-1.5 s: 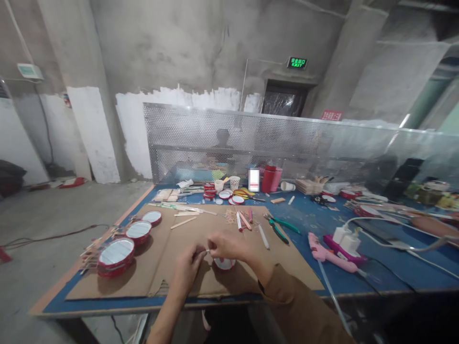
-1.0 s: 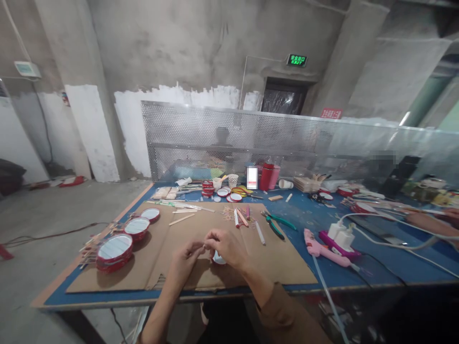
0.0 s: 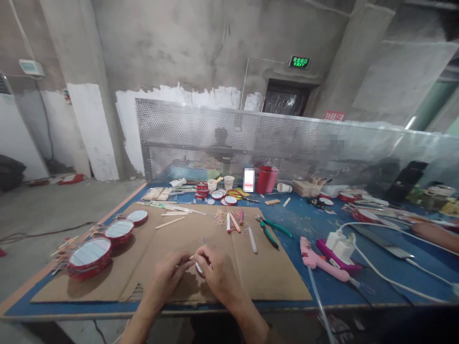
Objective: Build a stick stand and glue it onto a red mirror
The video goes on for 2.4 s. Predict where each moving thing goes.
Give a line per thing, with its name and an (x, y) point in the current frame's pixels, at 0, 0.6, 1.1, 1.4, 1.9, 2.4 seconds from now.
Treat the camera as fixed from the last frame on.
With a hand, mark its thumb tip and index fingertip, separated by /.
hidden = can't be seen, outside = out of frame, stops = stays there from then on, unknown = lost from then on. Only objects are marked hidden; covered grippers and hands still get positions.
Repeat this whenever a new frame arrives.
thin wooden stick: (191, 258) (186, 250) (188, 250) (190, 243) (190, 248) (191, 247)
pink hot glue gun: (319, 261) (319, 261) (319, 261) (319, 261) (319, 261) (307, 253)
left hand: (188, 260)/(191, 263) (185, 253)/(185, 261) (189, 252)/(184, 265) (189, 246)/(187, 258) (191, 249)/(190, 260) (192, 251)/(190, 265)
right hand: (197, 256)/(195, 264) (236, 253)/(237, 265) (233, 261)/(235, 273) (236, 257)/(236, 266) (242, 259)/(242, 269) (314, 258)/(313, 254)

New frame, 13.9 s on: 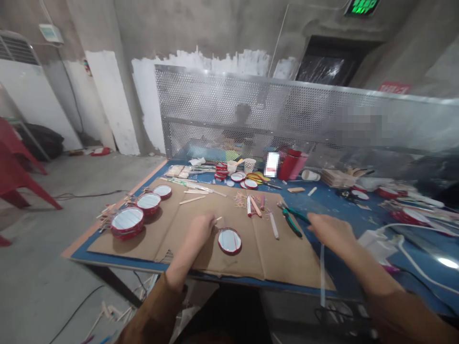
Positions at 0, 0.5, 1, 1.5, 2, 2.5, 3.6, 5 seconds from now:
small round red mirror: (229, 241) (229, 241) (230, 241) (228, 240) (231, 240) (229, 241) (229, 241) (191, 186)
left hand: (214, 220)/(214, 227) (216, 217)/(217, 225) (216, 218)/(217, 227) (216, 217)/(216, 226) (215, 217)/(216, 225) (215, 218)/(216, 226) (217, 218)/(218, 226) (212, 242)/(215, 237)
right hand: (299, 223)/(299, 224) (232, 213)/(230, 217) (227, 235)/(231, 223) (222, 246)/(232, 232) (227, 246)/(231, 225) (227, 248)/(228, 227) (227, 249)/(225, 230) (187, 195)/(189, 174)

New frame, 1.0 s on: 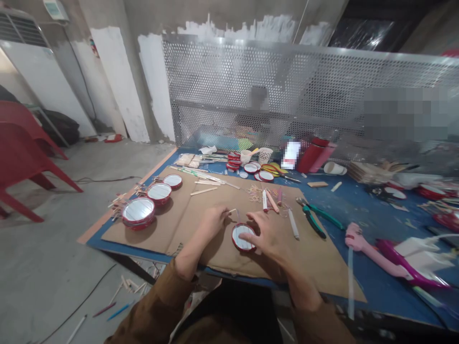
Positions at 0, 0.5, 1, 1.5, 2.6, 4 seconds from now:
small round red mirror: (244, 238) (242, 237) (246, 238) (244, 238) (243, 239) (203, 177)
left hand: (228, 213)/(229, 221) (228, 211)/(228, 221) (227, 211)/(228, 219) (228, 212)/(228, 221) (229, 212)/(230, 221) (225, 238)/(228, 233)
right hand: (241, 231)/(244, 218) (235, 242)/(245, 228) (241, 243)/(246, 221) (240, 245)/(242, 223) (240, 246)/(239, 226) (198, 187)/(200, 164)

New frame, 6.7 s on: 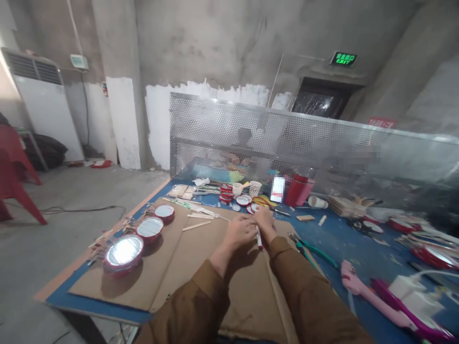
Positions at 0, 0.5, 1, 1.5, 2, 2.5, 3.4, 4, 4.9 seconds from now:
small round red mirror: (255, 207) (249, 209) (249, 236) (253, 252) (257, 253) (258, 256) (264, 260) (254, 238) (252, 231)
right hand: (260, 210)/(257, 208) (255, 207)/(253, 208) (260, 221)/(256, 223) (276, 239)/(273, 241) (268, 226)/(265, 228) (255, 233)/(258, 236) (256, 234)/(259, 234) (254, 237)/(258, 238) (250, 235)/(255, 235)

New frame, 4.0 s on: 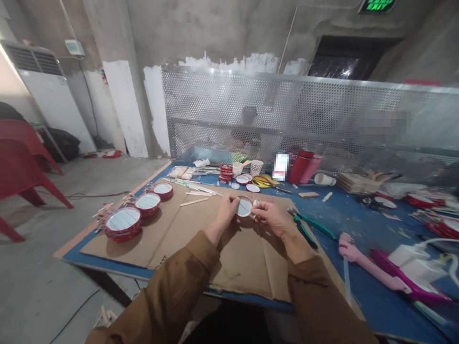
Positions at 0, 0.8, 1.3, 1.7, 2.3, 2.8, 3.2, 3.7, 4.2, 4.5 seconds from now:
small round red mirror: (243, 207) (241, 202) (248, 214) (250, 216) (256, 211) (253, 214) (253, 215) (255, 213) (263, 207) (262, 208)
left hand: (240, 199)/(238, 201) (235, 194)/(233, 196) (250, 204)/(244, 202) (251, 204)/(248, 202) (254, 209)/(256, 202) (255, 208)/(257, 202) (254, 210)/(256, 203) (254, 207)/(256, 202) (255, 202)/(258, 198) (253, 203)/(256, 201)
right hand: (248, 210)/(253, 211) (245, 208)/(251, 209) (247, 205)/(246, 203) (248, 205)/(248, 201) (255, 200)/(256, 200) (251, 204)/(256, 202) (251, 205)/(259, 204) (253, 201)/(257, 201) (263, 196)/(267, 198) (261, 197)/(264, 199)

